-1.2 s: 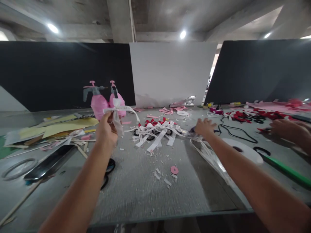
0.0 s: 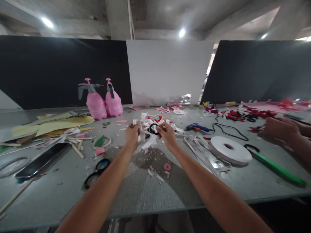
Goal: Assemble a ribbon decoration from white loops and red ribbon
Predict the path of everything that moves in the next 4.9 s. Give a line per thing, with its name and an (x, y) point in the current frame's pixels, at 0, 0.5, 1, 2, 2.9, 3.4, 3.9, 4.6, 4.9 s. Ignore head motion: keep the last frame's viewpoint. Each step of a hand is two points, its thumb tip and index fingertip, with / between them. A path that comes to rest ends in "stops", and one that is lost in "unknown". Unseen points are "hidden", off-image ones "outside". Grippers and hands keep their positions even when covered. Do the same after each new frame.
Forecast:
white ribbon bow: (141, 129) (144, 132) (147, 133) (149, 129) (152, 129) (151, 133) (156, 126) (156, 128) (155, 134)
black hair tie: (154, 129) (150, 131) (152, 132) (153, 135) (151, 136) (151, 132) (156, 131) (159, 131) hidden
left hand: (141, 122)/(139, 122) (147, 127)/(145, 128) (149, 128)/(146, 127) (153, 133)/(148, 128) (151, 133)/(147, 128) (149, 134)/(150, 128) (142, 130)/(144, 126) (143, 140)/(141, 135) (108, 158)/(107, 155)

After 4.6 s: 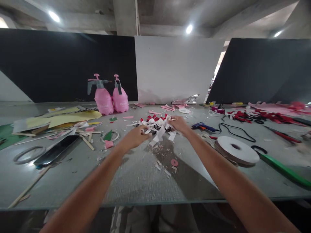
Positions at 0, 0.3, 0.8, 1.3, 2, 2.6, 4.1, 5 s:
black hair tie: (113, 158) (113, 158) (131, 138) (160, 127) (160, 136) (170, 134) (168, 138) (167, 133)
left hand: (152, 136)/(150, 131) (118, 151)/(116, 149) (134, 133)/(131, 134) (162, 127)/(159, 124) (162, 132)/(160, 136) (167, 134)/(166, 139) (165, 134)/(165, 138) (168, 138)/(166, 137)
right hand: (168, 121)/(169, 119) (177, 124)/(176, 124) (174, 133)/(173, 134) (164, 130)/(164, 133) (162, 136)/(162, 135) (170, 127)/(171, 134) unknown

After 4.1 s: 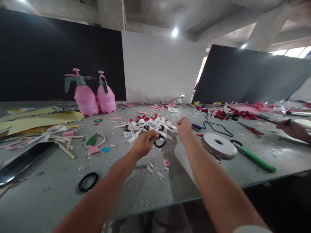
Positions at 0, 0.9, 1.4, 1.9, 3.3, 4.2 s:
black hair tie: (159, 140) (158, 136) (152, 140) (151, 142) (149, 150) (149, 150)
white ribbon strip: hidden hidden hidden hidden (171, 126) (165, 133)
left hand: (156, 136)/(156, 140) (159, 140)/(157, 139) (156, 137)/(155, 141) (155, 141)/(154, 144) (170, 126)/(165, 131) (156, 127)/(156, 126)

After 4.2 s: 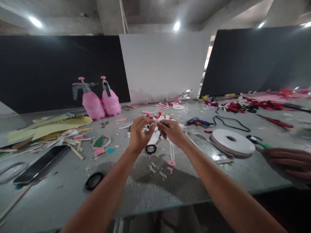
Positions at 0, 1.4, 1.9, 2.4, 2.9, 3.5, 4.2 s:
white ribbon strip: (164, 131) (160, 139) (159, 137) (157, 137) (158, 133) stops
left hand: (154, 125)/(155, 124) (152, 133)/(154, 133) (151, 134)/(154, 134) (154, 135)/(154, 135) (158, 135)/(155, 137) (156, 132)/(156, 137) (155, 134)/(158, 137)
right hand: (157, 123)/(158, 129) (154, 134)/(155, 138) (154, 134)/(156, 139) (156, 136)/(158, 141) (159, 133)/(160, 134) (157, 133)/(154, 132) (159, 135)/(161, 140)

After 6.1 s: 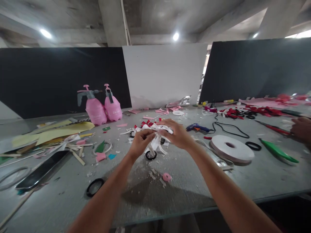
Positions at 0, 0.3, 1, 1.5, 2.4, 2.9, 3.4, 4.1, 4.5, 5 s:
white ribbon strip: (160, 131) (155, 135) (155, 138) (154, 138) (156, 136) (152, 129) (153, 134) (155, 133) (157, 129) (157, 128)
left hand: (155, 134)/(155, 135) (154, 134)/(153, 137) (154, 136)/(154, 136) (151, 138)/(154, 138) (154, 136)/(150, 140) (135, 129)/(135, 132) (135, 137)/(133, 137) (149, 137)/(150, 136) (152, 121)/(147, 130) (144, 123)/(146, 130)
right hand: (161, 130)/(159, 130) (155, 133)/(159, 137) (155, 135)/(154, 137) (155, 140)/(154, 143) (158, 134)/(159, 137) (169, 128)/(169, 131) (174, 133)/(176, 138) (162, 127)/(167, 133) (165, 127)/(166, 132) (175, 119)/(171, 122)

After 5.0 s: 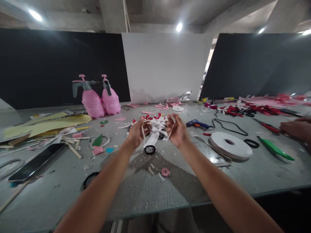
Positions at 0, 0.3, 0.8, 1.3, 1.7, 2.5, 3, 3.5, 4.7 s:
left hand: (143, 117)/(145, 124) (139, 118)/(142, 123) (149, 121)/(148, 120) (144, 120)/(145, 121) (149, 121)/(148, 125) (147, 121)/(146, 124) (151, 123)/(151, 126) (151, 123)/(151, 126) (147, 121)/(146, 123)
right hand: (176, 113)/(171, 117) (169, 118)/(166, 121) (162, 122)/(161, 118) (164, 121)/(164, 124) (163, 123)/(161, 123) (164, 123)/(162, 126) (160, 124)/(160, 127) (161, 124)/(161, 127) (161, 125)/(158, 129)

